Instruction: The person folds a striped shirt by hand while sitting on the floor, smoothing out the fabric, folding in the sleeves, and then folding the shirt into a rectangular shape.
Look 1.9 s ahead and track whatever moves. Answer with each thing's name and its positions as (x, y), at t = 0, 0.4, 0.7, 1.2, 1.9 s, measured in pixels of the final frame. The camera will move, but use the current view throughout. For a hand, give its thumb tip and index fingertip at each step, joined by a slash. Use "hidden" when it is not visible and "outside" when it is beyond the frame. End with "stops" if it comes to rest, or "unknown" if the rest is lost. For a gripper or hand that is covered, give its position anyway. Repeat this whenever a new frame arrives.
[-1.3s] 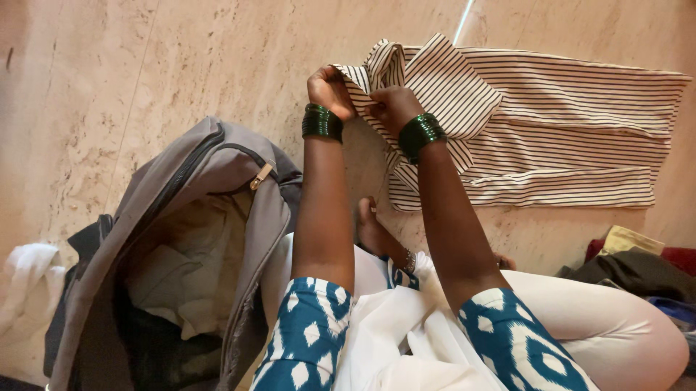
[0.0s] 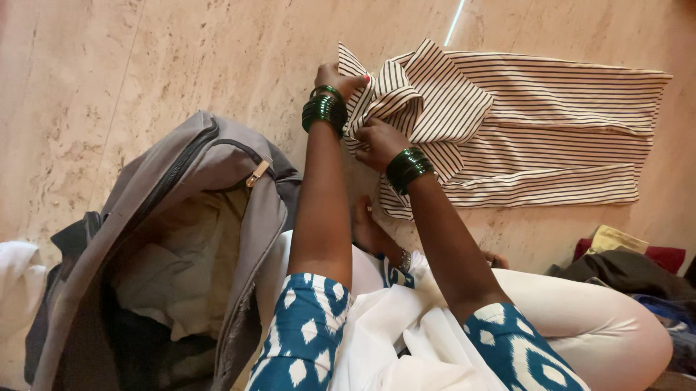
white shirt with dark stripes: (500, 128) (496, 128) (498, 129) (495, 124) (478, 120)
left hand: (361, 66)/(361, 66) (344, 55)/(348, 61) (343, 57)/(361, 79) (354, 40)/(365, 45) (310, 39)/(309, 38)
right hand: (359, 155)/(356, 140) (360, 148)/(363, 130) (361, 140)/(370, 135) (362, 142)/(369, 141) (402, 138)/(408, 123)

